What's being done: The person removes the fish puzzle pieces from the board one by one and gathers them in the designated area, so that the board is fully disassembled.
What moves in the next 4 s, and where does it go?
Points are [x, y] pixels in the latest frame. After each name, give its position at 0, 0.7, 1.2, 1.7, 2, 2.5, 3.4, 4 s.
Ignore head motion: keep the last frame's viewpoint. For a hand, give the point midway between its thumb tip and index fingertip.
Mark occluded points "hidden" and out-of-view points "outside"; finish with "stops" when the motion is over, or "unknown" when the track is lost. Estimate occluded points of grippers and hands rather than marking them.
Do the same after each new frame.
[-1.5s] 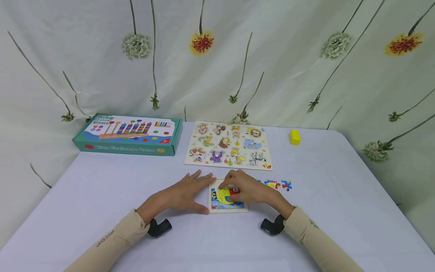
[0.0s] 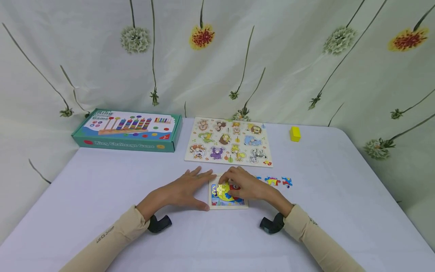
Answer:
yellow fish-tail puzzle piece with black marking: [218, 190] [218, 190] [218, 190] [218, 190] [218, 188] [235, 184] [262, 193] [261, 195]
right hand: [215, 188] [213, 189] [213, 188] [213, 187] [213, 186] [231, 183] [258, 192] [257, 194]

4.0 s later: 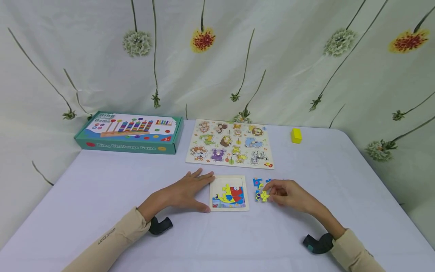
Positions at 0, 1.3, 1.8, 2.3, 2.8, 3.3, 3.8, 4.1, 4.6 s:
right hand: [258, 196] [257, 196] [257, 195] [238, 188] [221, 187] stops

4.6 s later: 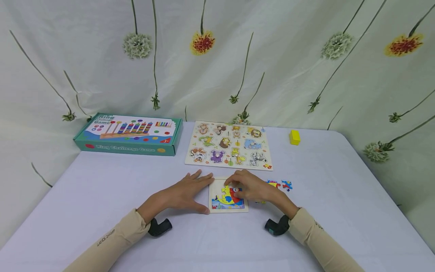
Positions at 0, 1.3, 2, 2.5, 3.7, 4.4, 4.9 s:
yellow fish-body puzzle piece with blue fin: [227, 193] [228, 193] [228, 192] [228, 191] [239, 187] [263, 193] [274, 196]
right hand: [220, 190] [220, 188] [220, 187] [220, 187] [232, 185] [255, 192] [268, 193]

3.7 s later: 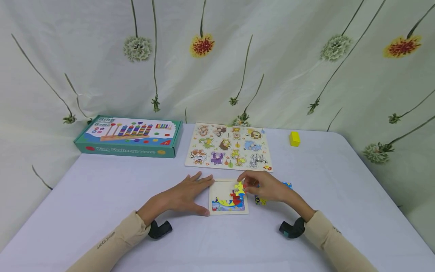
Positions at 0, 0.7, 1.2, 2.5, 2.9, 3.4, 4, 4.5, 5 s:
yellow fish-body puzzle piece with blue fin: [239, 188] [263, 194] [274, 197] [276, 198] [276, 198] [276, 198] [278, 203] stops
right hand: [233, 186] [256, 193] [268, 195] [270, 195] [270, 194] [270, 194] [264, 192] [244, 189] [231, 191]

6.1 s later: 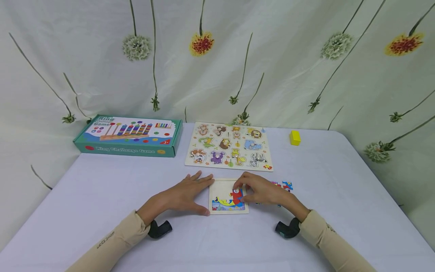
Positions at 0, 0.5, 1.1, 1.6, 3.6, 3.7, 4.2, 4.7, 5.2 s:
red fish-head puzzle piece with eye: [237, 195] [237, 194] [237, 194] [237, 194] [241, 191] [242, 191] [248, 190] [263, 190] [274, 192]
right hand: [229, 195] [229, 195] [228, 194] [228, 195] [234, 192] [235, 192] [243, 190] [257, 191] [269, 193]

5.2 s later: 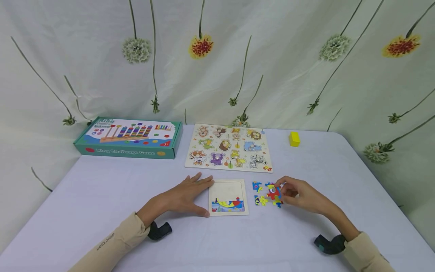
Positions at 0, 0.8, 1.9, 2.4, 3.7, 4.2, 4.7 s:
red fish-head puzzle piece with eye: [274, 193] [287, 197] [292, 200] stops
right hand: [269, 194] [282, 198] [287, 201] [287, 200] [287, 198] [280, 189] [261, 185]

